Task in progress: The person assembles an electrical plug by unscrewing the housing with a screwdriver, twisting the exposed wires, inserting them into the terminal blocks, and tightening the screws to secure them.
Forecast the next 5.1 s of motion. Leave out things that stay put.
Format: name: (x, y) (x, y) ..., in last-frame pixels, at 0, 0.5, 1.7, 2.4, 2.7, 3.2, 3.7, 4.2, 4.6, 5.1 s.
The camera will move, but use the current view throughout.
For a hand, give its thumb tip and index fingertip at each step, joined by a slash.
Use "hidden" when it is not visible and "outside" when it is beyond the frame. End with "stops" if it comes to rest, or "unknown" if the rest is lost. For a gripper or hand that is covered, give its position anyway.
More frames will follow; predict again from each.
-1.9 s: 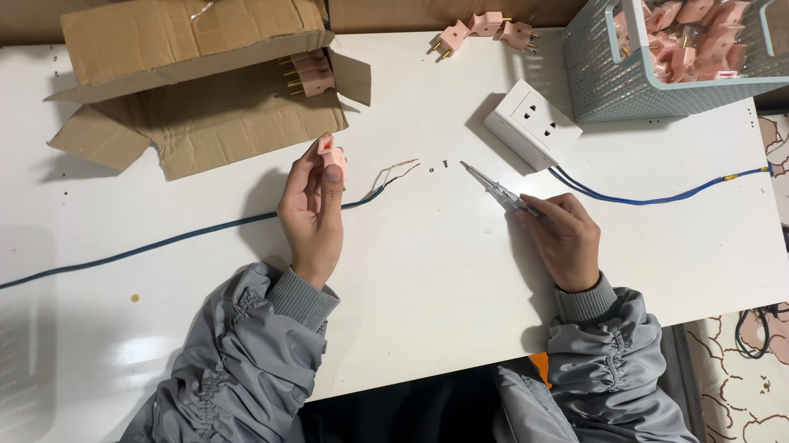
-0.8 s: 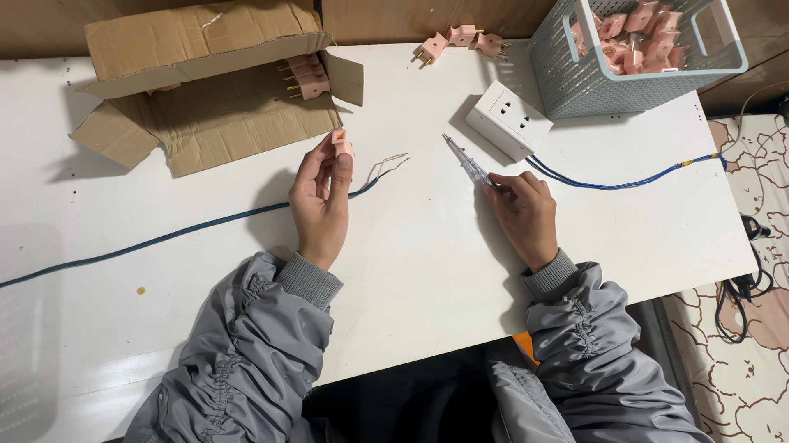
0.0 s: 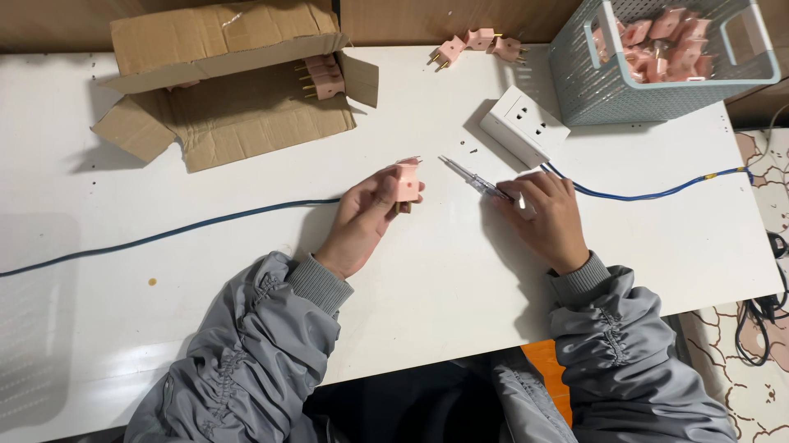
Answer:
pink plug body with brass pins: (406, 183) (426, 207) (429, 203) (429, 204) (429, 203) (429, 200) (435, 208) (434, 210) (429, 206) (410, 181)
pink plug cover: (408, 183) (431, 207) (434, 203) (434, 204) (434, 203) (434, 198) (439, 205) (439, 204) (443, 200) (445, 188)
brass plug pin with screw terminal: hidden hidden (416, 197) (416, 196) (414, 195) (417, 194) hidden hidden hidden (391, 182)
left hand: (392, 178)/(411, 157) (421, 204)/(419, 186) (427, 217)/(416, 170) (427, 218)/(420, 174) (429, 218)/(423, 181) (431, 216)/(429, 181) (428, 225)/(439, 194) (427, 223)/(439, 193) (430, 220)/(432, 188) (413, 198)/(400, 165)
right hand: (496, 200)/(500, 184) (427, 226)/(433, 186) (437, 214)/(438, 190) (436, 218)/(440, 191) (437, 216)/(441, 191) (437, 211)/(437, 185) (434, 214)/(436, 195) (436, 209)/(432, 198) (445, 201)/(434, 189) (445, 204)/(450, 184)

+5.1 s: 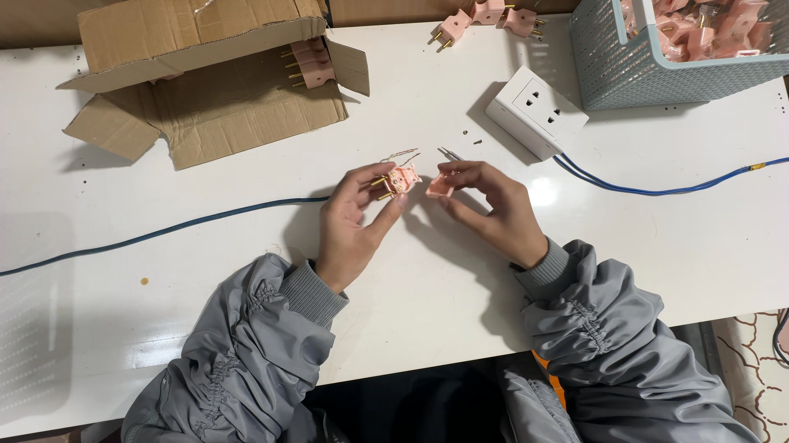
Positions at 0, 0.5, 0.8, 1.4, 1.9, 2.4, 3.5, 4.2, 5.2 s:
pink plug body with brass pins: (399, 181) (381, 169) (389, 174) (408, 186) (410, 202) (418, 218) (411, 214) stops
pink plug cover: (440, 187) (447, 148) (439, 128) stops
clear-handled tester screwdriver: (451, 156) (451, 156) (461, 162) (478, 172) (484, 149) (492, 152) (459, 202) (443, 203) (442, 205)
small pink retaining clamp: (393, 182) (374, 171) (382, 175) (402, 183) (413, 201) (423, 216) stops
brass plug pin with screw terminal: (378, 182) (359, 175) (366, 174) hidden hidden (429, 207) stops
left hand: (403, 200)/(389, 163) (389, 190)/(367, 153) (393, 193)/(375, 154) (396, 197)/(398, 163) (412, 210)/(421, 189) (417, 216)/(413, 168) (424, 227)/(422, 183) (426, 226)/(422, 182) (419, 228)/(421, 181)
right hand: (440, 204)/(446, 183) (449, 160)/(453, 141) (449, 142)/(450, 118) (493, 191)/(499, 175) (490, 160)/(501, 148) (501, 146)/(505, 136) (463, 205)/(467, 190) (440, 207)/(441, 172) (448, 208)/(452, 190)

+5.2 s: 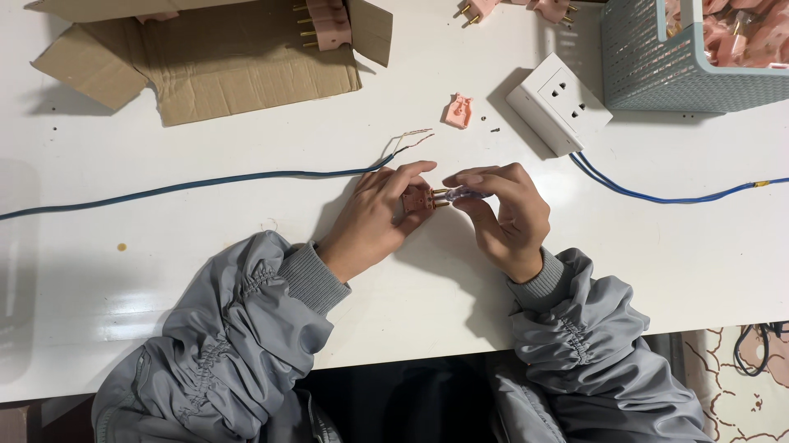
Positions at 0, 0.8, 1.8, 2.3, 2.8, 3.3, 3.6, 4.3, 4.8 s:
clear-handled tester screwdriver: (459, 193) (464, 193) (463, 193) (465, 191) (497, 159) (469, 170) (479, 164) (543, 161) (595, 159)
small pink retaining clamp: (429, 199) (429, 199) (429, 198) (429, 198) (429, 198) (429, 199) (437, 195) (471, 144) (471, 144)
left hand: (425, 215)/(433, 165) (426, 214)/(433, 166) (425, 214)/(433, 165) (425, 212)/(434, 163) (427, 220)/(406, 137) (420, 216)/(411, 136) (416, 217)/(412, 140) (428, 227)/(425, 153) (393, 158)/(387, 128)
right hand: (463, 196)/(472, 178) (493, 198)/(481, 174) (481, 197)/(485, 169) (488, 203)/(481, 164) (454, 196)/(453, 174) (432, 210)/(434, 185) (436, 205)/(439, 178) (511, 142)/(498, 112) (598, 158)/(612, 144)

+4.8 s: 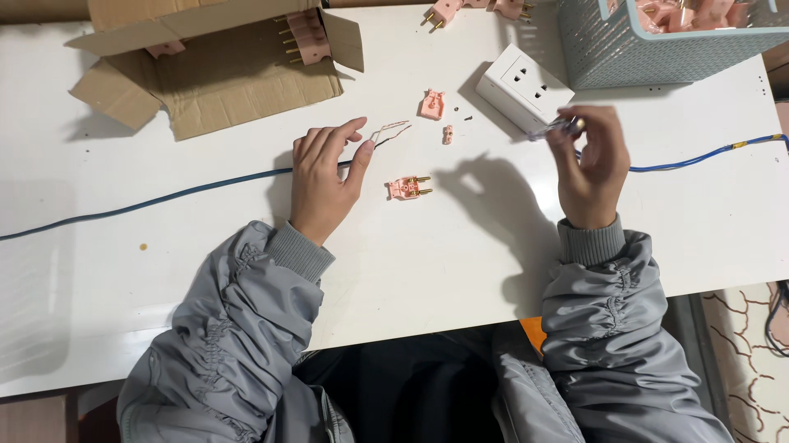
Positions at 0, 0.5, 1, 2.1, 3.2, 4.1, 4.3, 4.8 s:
clear-handled tester screwdriver: (554, 128) (510, 147) (503, 150) stops
dark blue cable with stripped ends: (205, 187) (205, 187) (193, 187) (206, 161) (192, 166) (194, 207) (192, 208) (187, 212)
left hand: (371, 146)/(363, 120) (374, 136)/(373, 123) (373, 157)/(371, 133) (375, 148)/(387, 157) (384, 159)/(384, 164) (373, 145)/(374, 151) stops
right hand: (554, 126)/(563, 111) (527, 166)/(528, 152) (428, 159)/(424, 140) (408, 162)/(414, 123) (403, 163)/(400, 155) (393, 166)/(392, 160) (390, 164)/(391, 157) (385, 168)/(388, 159)

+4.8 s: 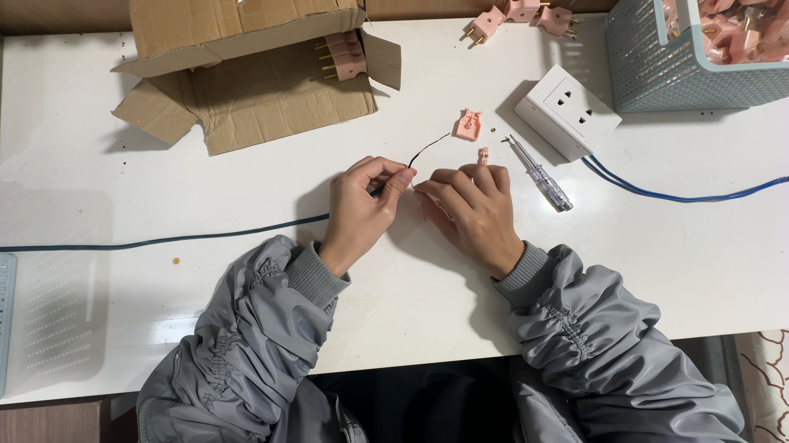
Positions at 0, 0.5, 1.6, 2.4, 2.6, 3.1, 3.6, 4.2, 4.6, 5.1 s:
dark blue cable with stripped ends: (222, 235) (223, 234) (226, 235) (215, 235) (209, 236) (226, 232) (237, 230) stops
left hand: (407, 169)/(411, 174) (411, 176)/(412, 178) (410, 184)/(412, 181) (420, 199)/(419, 197) (419, 196)/(417, 197) (421, 197)/(422, 193) (432, 224)/(430, 198) (432, 223)/(431, 198) (435, 212)/(435, 196) (435, 210)/(433, 202)
right hand: (420, 193)/(424, 186) (446, 168)/(443, 151) (447, 175)/(456, 170) (440, 189)/(442, 182) (436, 192)/(441, 180) (443, 191)/(446, 175) (456, 205)/(458, 195) (453, 203)/(455, 199) (447, 206)/(447, 203) (451, 206)/(447, 204)

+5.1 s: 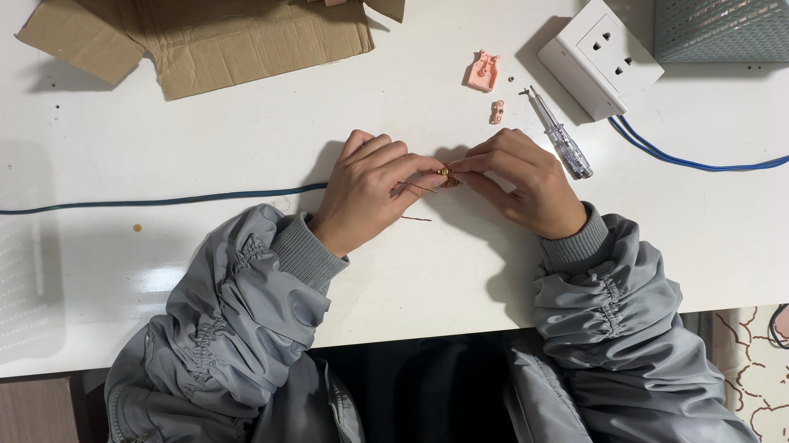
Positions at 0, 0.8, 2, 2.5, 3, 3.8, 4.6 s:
left hand: (441, 178)/(440, 169) (435, 174)/(436, 170) (418, 178)/(435, 160) (422, 164)/(431, 165) (426, 168)/(434, 174) (429, 171)/(436, 178) (427, 183)/(435, 171)
right hand: (460, 174)/(455, 171) (450, 171)/(452, 165) (460, 166)/(458, 161) (456, 164)/(453, 158) (452, 166)/(450, 161) (445, 172)/(443, 165) (441, 173)/(441, 166)

